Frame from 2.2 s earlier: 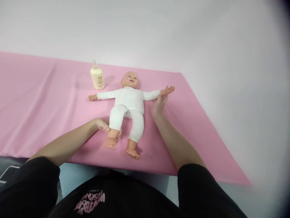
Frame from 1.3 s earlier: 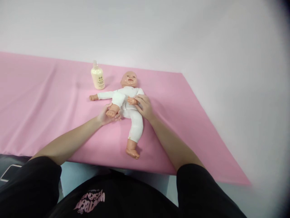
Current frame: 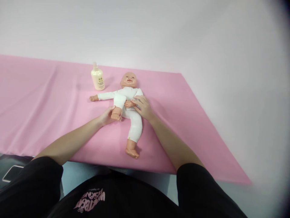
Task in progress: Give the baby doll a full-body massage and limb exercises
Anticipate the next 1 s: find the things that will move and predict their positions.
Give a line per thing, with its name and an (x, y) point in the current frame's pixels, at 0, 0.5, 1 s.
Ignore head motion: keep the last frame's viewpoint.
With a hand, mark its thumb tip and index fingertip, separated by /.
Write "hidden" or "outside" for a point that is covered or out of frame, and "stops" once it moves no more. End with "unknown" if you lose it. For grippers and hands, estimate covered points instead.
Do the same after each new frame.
left hand: (116, 104)/(120, 114) (117, 118)/(121, 123) (115, 138)/(122, 131)
right hand: (133, 105)/(130, 101) (146, 96)/(150, 87) (160, 95)/(165, 89)

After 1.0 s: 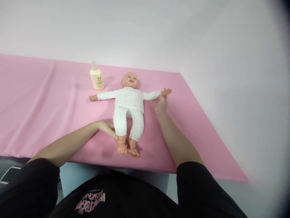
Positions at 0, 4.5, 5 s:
left hand: (115, 138)/(122, 131) (162, 91)/(163, 95) (168, 91)/(162, 97)
right hand: (160, 94)/(165, 89) (162, 95)/(163, 89) (166, 92)/(159, 91)

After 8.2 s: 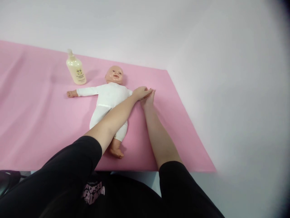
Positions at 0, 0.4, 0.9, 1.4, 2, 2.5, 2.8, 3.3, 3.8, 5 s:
left hand: (153, 89)/(146, 94) (152, 91)/(148, 93) (149, 92)/(149, 92) (97, 91)/(100, 91) (95, 95)/(96, 93) (80, 85)/(84, 85) (84, 84)/(81, 83) (104, 98)/(100, 100) (107, 102)/(104, 103) (97, 97)/(103, 103)
right hand: (154, 90)/(147, 87) (154, 91)/(148, 87) (151, 92)/(147, 88) (145, 95)/(158, 91) (143, 94)/(155, 90) (141, 96)/(154, 88) (118, 91)/(121, 78) (97, 102)/(92, 92) (95, 104)/(91, 94) (96, 104)/(92, 95)

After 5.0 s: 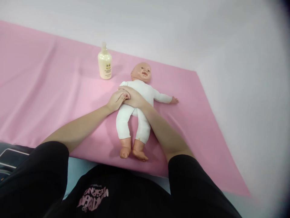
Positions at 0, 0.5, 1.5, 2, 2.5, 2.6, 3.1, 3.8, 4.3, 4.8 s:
left hand: (126, 93)/(128, 100) (131, 98)/(129, 99) (129, 96)/(128, 96) (126, 92)/(122, 89) (116, 79)/(116, 84) (112, 76)/(112, 81) unknown
right hand: (121, 100)/(117, 90) (120, 99)/(117, 90) (123, 98)/(118, 91) (124, 96)/(120, 83) (122, 96)/(118, 88) (122, 96)/(117, 92) (125, 102)/(120, 102) (138, 118)/(133, 108) (134, 169)/(125, 143) (133, 158)/(126, 146)

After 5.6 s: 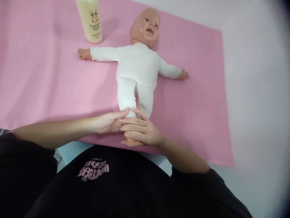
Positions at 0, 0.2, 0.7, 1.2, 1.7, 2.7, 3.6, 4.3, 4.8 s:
left hand: (133, 108)/(145, 118) (134, 109)/(145, 119) (134, 109)/(145, 120) (135, 117)/(143, 122) (124, 93)/(128, 101) (126, 131)/(132, 130) (125, 124)/(130, 127) (129, 132)/(131, 132) (128, 127)/(135, 127)
right hand: (121, 141)/(125, 136) (122, 148)/(127, 139) (121, 147)/(126, 138) (128, 153)/(124, 138) (136, 134)/(134, 124) (149, 116)/(145, 114) (132, 139)/(138, 126) (146, 141)/(138, 135) unknown

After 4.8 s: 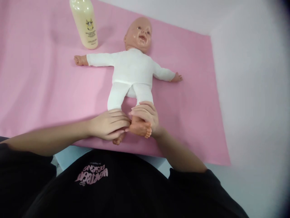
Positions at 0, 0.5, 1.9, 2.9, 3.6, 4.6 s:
left hand: (124, 130)/(131, 129) (124, 132)/(129, 132) (125, 135)/(126, 134) (124, 134)/(126, 133) (121, 118)/(125, 121) (126, 118)/(125, 115)

